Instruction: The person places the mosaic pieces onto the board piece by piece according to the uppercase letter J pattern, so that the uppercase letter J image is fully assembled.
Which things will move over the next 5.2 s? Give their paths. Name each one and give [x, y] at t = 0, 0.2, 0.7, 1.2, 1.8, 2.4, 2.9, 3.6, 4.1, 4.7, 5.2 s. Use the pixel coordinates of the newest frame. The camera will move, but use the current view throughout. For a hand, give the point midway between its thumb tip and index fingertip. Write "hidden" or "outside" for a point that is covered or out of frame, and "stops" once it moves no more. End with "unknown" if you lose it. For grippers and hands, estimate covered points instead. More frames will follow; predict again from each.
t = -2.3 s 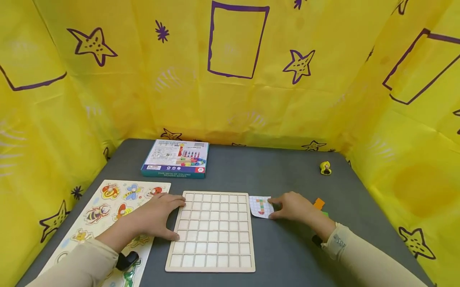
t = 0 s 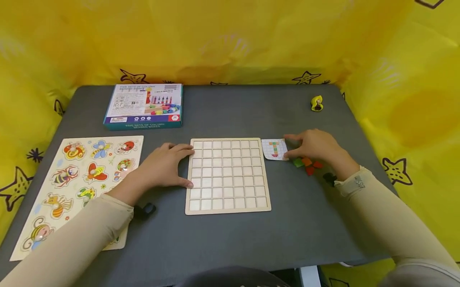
orange square tile: [304, 148] [304, 148] [304, 148] [304, 148] [304, 148] [311, 142] [231, 150] [215, 154] stops
right hand: [284, 145] [304, 135] [317, 156] [314, 150] [313, 143] [313, 143] [234, 151] [215, 157] [221, 151] [314, 154] [308, 148]

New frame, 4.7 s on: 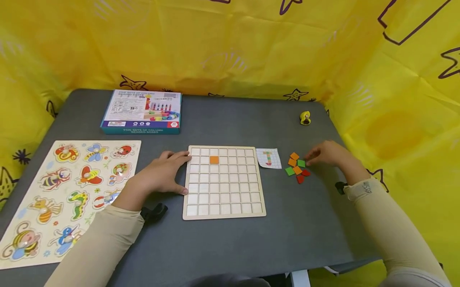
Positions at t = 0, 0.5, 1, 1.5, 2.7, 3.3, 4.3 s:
orange square tile: [295, 156] [295, 156] [295, 155] [252, 155] [233, 160] stops
right hand: [305, 161] [299, 156] [296, 156] [254, 156] [269, 149] [305, 165] [305, 164]

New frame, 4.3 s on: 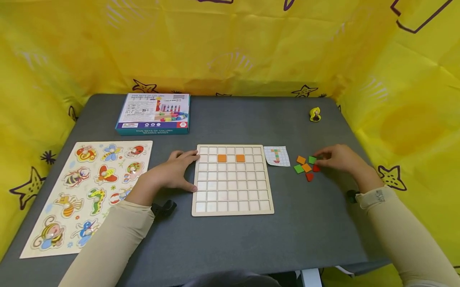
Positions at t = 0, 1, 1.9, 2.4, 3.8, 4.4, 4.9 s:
green square tile: [312, 159] [263, 153] [230, 158] stops
right hand: [314, 161] [265, 155] [230, 160] [243, 144] [305, 170] stops

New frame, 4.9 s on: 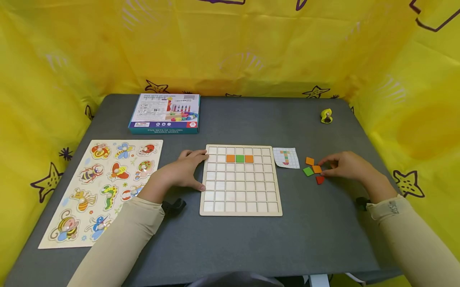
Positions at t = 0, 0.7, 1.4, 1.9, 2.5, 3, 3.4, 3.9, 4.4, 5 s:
orange square tile: [317, 169] [300, 163] [238, 169] stops
green square tile: [308, 171] [308, 171] [308, 171] [308, 171] [308, 171] [308, 171] [308, 171] [308, 171] [305, 171] [242, 176]
right hand: [320, 172] [303, 166] [241, 171] [241, 170] [239, 169] [245, 167] [306, 161] [310, 172] [309, 173] [246, 178]

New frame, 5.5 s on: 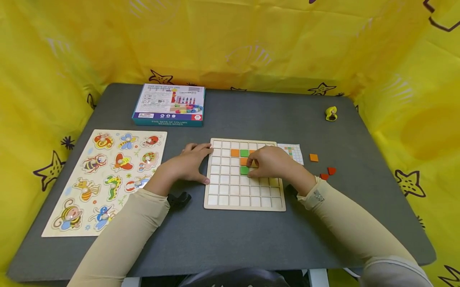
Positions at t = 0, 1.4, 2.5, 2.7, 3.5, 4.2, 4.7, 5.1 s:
orange square tile: [314, 157] [314, 157] [276, 170] [254, 178] [245, 179] stops
right hand: [246, 173] [321, 160] [277, 172] [256, 180] [245, 183] [292, 177] [316, 177] [320, 178]

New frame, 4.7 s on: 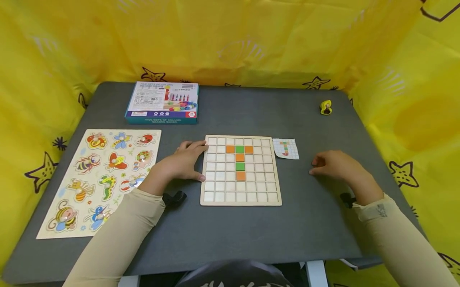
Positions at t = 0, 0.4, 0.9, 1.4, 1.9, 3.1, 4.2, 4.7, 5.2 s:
red quarter-circle tile: hidden [314, 171] [308, 168] [309, 168] [310, 167] [245, 181] [240, 185] stops
right hand: [311, 172] [315, 172] [308, 170] [309, 172] [308, 169] [245, 187] [237, 189] [239, 187] [323, 163]

